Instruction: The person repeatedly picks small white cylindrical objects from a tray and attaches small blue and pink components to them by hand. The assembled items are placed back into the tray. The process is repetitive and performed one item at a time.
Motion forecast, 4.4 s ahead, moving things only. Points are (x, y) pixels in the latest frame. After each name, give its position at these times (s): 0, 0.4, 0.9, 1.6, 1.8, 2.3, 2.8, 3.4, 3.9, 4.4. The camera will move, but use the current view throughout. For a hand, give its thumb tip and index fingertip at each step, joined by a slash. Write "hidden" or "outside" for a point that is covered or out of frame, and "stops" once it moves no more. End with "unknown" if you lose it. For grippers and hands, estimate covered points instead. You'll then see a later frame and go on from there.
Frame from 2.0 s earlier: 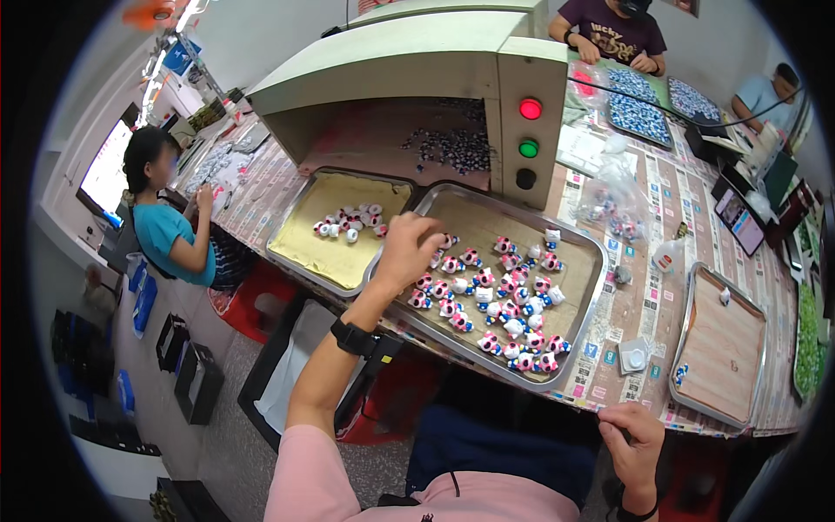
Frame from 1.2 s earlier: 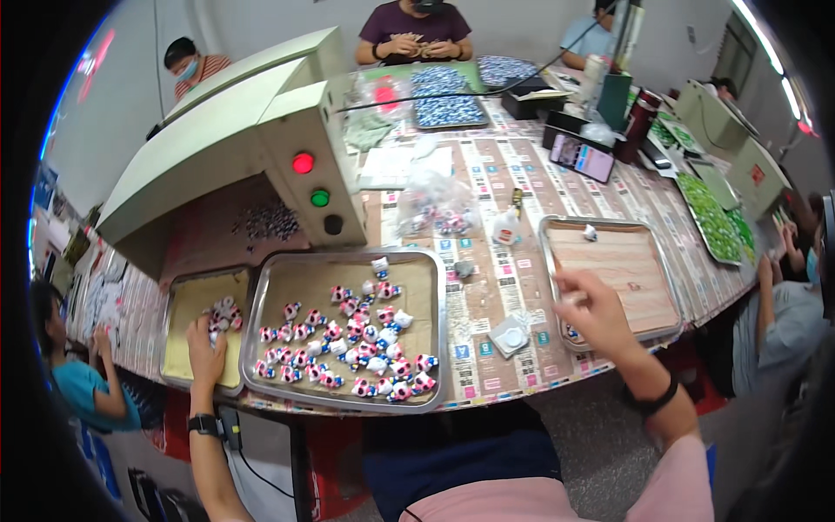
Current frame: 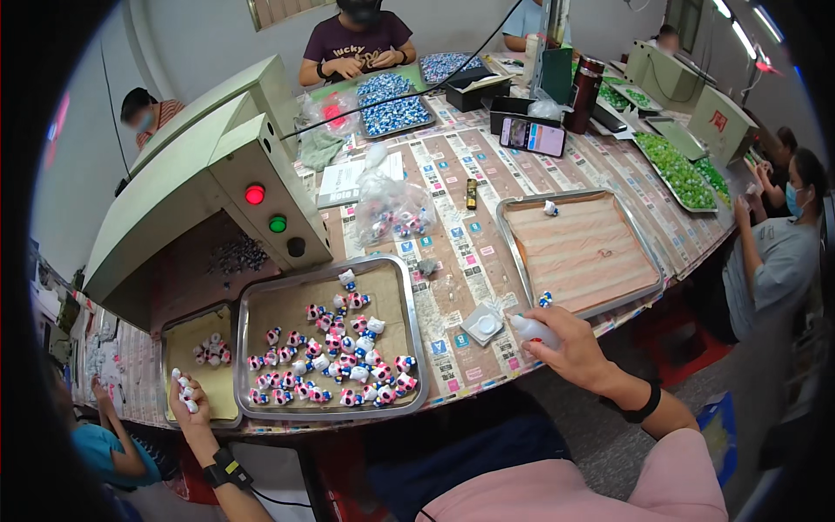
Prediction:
small translucent glue bottle: (532, 330) (526, 328) (514, 324) (519, 322) (518, 299) (456, 226) (456, 234) stops
bunch of white and pink toy heads: (187, 391) (188, 397) (198, 404) (314, 443) (368, 451) (410, 471) (444, 456) (462, 427) stops
small blue toy body: hidden hidden hidden hidden hidden hidden (546, 310) (549, 317) (516, 355) (496, 325)
left hand: (174, 378)/(179, 373) (173, 386)/(176, 376) (183, 393)/(184, 376) (292, 423)/(295, 402) (345, 432)/(361, 412) (389, 443)/(415, 430) (434, 431)/(454, 417) (451, 402)/(477, 388) (455, 403)/(476, 390) (462, 409)/(481, 395)
right hand: (531, 345)/(534, 314) (529, 338)/(526, 315) (529, 334)/(518, 316) (529, 332)/(523, 313) (517, 312)/(515, 288) (451, 243)/(451, 223) (556, 298)/(546, 285) (554, 327)/(552, 314) (524, 362)/(515, 354) (508, 327)/(502, 319)

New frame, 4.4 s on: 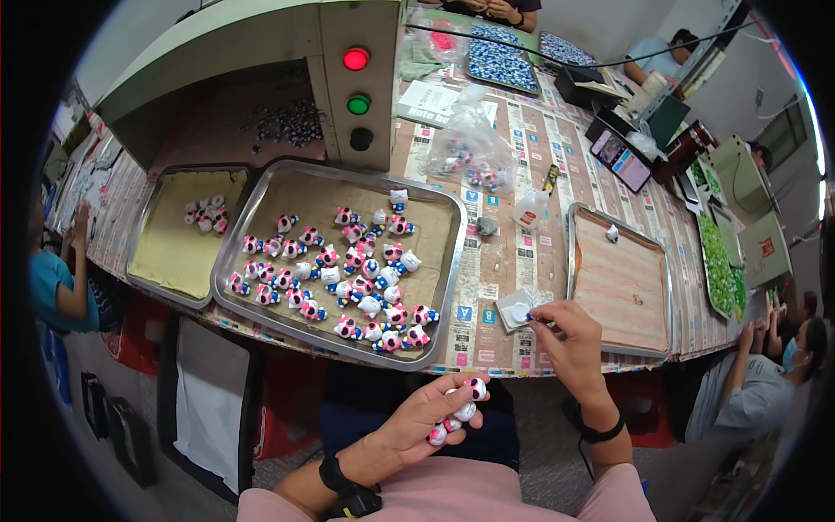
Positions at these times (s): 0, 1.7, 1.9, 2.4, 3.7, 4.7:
bunch of white and pink toy heads: (458, 410) (450, 396) (449, 395) (335, 306) (442, 412) (446, 401)
small blue toy body: (530, 317) (491, 394) (491, 396) (377, 304) (305, 215) (305, 215)
small blue toy body: (580, 325) (580, 325) (580, 325) (580, 325) (575, 326) (543, 327)
left hand: (464, 388)/(484, 380) (478, 404)/(482, 383) (478, 406)/(480, 381) (365, 304)/(357, 280) (439, 376)/(465, 380) (451, 374)/(464, 365)
right hand: (538, 324)/(537, 314) (501, 403)/(500, 389) (500, 405)/(501, 389) (509, 394)/(511, 380) (577, 330)/(575, 320) (546, 335)/(544, 320)

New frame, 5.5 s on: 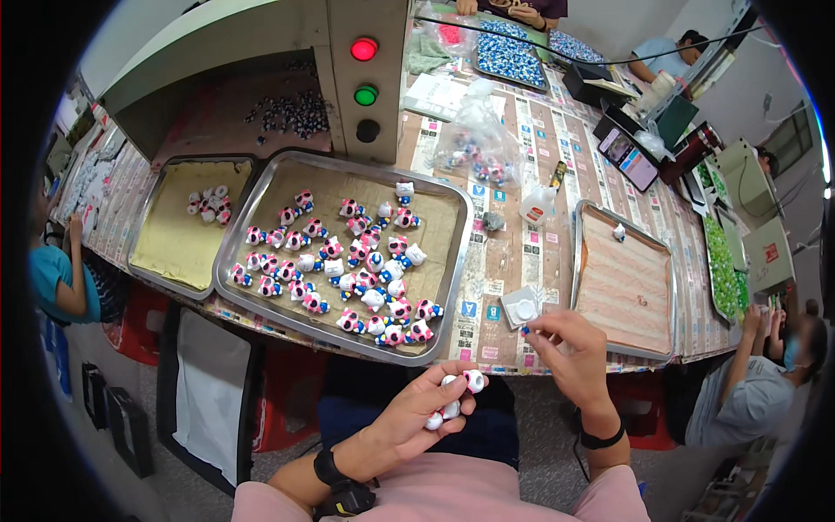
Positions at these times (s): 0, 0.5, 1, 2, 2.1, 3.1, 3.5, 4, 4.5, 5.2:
bunch of white and pink toy heads: (451, 401) (451, 393) (439, 385) (387, 402) (402, 410) (446, 399) (448, 402) (452, 394) (455, 395) (419, 353)
small blue toy body: (526, 330) (493, 384) (489, 392) (273, 217) stops
small blue toy body: (582, 320) (582, 320) (582, 320) (582, 320) (584, 325) (538, 334) (526, 313) (518, 341) (498, 382) (473, 363)
left hand: (459, 379)/(473, 368) (468, 388)/(474, 373) (465, 386)/(471, 373) (379, 357)/(408, 363) (401, 377)/(430, 379) (454, 378)/(475, 362) (452, 378)/(475, 372) (457, 366)/(485, 357) (470, 382)/(485, 372) (456, 355)/(462, 340)
right hand: (533, 338)/(534, 326) (500, 390)/(498, 374) (493, 406)/(494, 387) (595, 331)/(597, 320) (588, 331)/(590, 319) (543, 341)/(541, 325) (535, 319)/(536, 309) (530, 352)/(530, 338) (504, 391)/(504, 374) (501, 390)/(503, 371)

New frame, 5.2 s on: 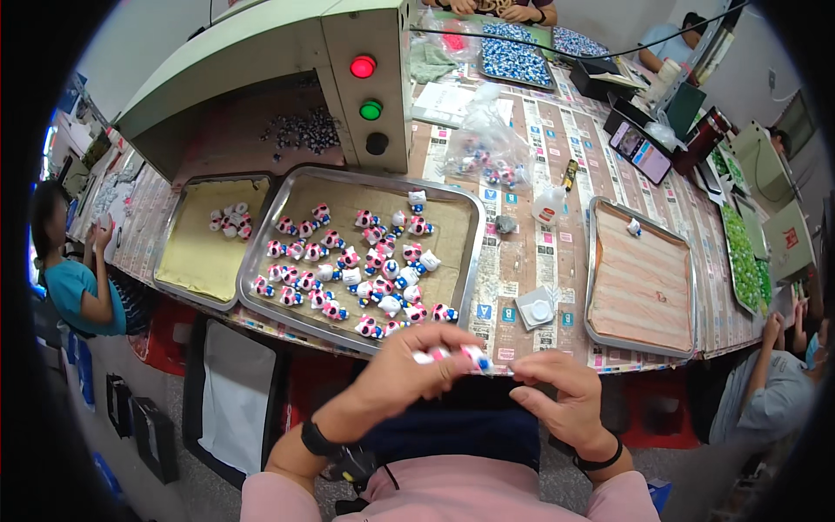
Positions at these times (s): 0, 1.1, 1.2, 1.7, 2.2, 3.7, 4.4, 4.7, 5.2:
bunch of white and pink toy heads: (433, 356) (213, 226) (219, 217) hidden hidden hidden hidden hidden hidden
left hand: (469, 357)/(475, 342) (227, 223)/(211, 212) (234, 217)/(217, 206) (243, 215)/(233, 204) (309, 163)/(280, 125) unknown
right hand: (513, 391)/(515, 372) (529, 388)/(530, 374) (534, 390)/(535, 377) (529, 389)/(528, 377) (523, 387)/(523, 377) (521, 331)/(519, 321) (537, 323)/(534, 313) (548, 325)/(546, 316) (541, 324)/(538, 317)

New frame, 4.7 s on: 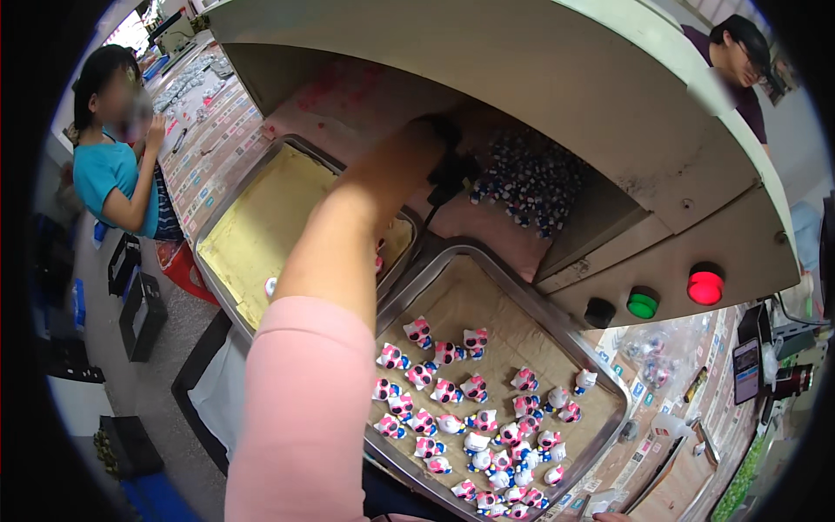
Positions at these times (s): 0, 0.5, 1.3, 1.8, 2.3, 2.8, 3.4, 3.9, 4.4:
handful of small blue toy bodies: hidden (525, 182) (549, 195) (517, 173) (479, 148) (484, 226) (641, 479) (654, 484) (640, 503)
right hand: outside/(602, 515) (594, 520)/(597, 513) outside/(590, 521) outside outside outside outside outside outside

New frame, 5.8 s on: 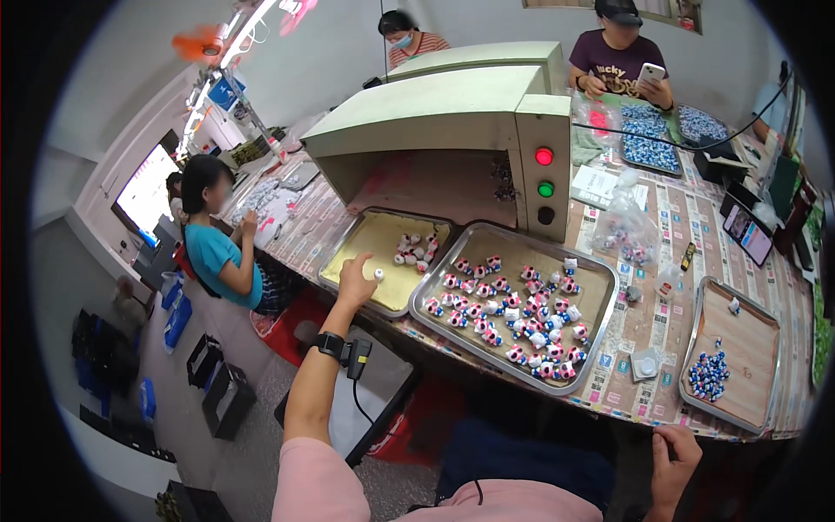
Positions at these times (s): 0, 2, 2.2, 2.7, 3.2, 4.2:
bunch of white and pink toy heads: (402, 256) (423, 305) (500, 355) (585, 413) stops
small blue toy body: hidden hidden (722, 390) (656, 405) (657, 400) (649, 370)
left hand: (377, 279)/(373, 254) (401, 288)/(413, 281) (491, 347)/(502, 326) (587, 397)/(601, 392) (598, 410)/(611, 401) (598, 413)/(609, 401)
right hand: (658, 438)/(662, 433) (712, 395)/(716, 386) (720, 391)/(719, 383) (660, 410)/(660, 396) (658, 407)/(661, 393) (651, 375)/(653, 366)

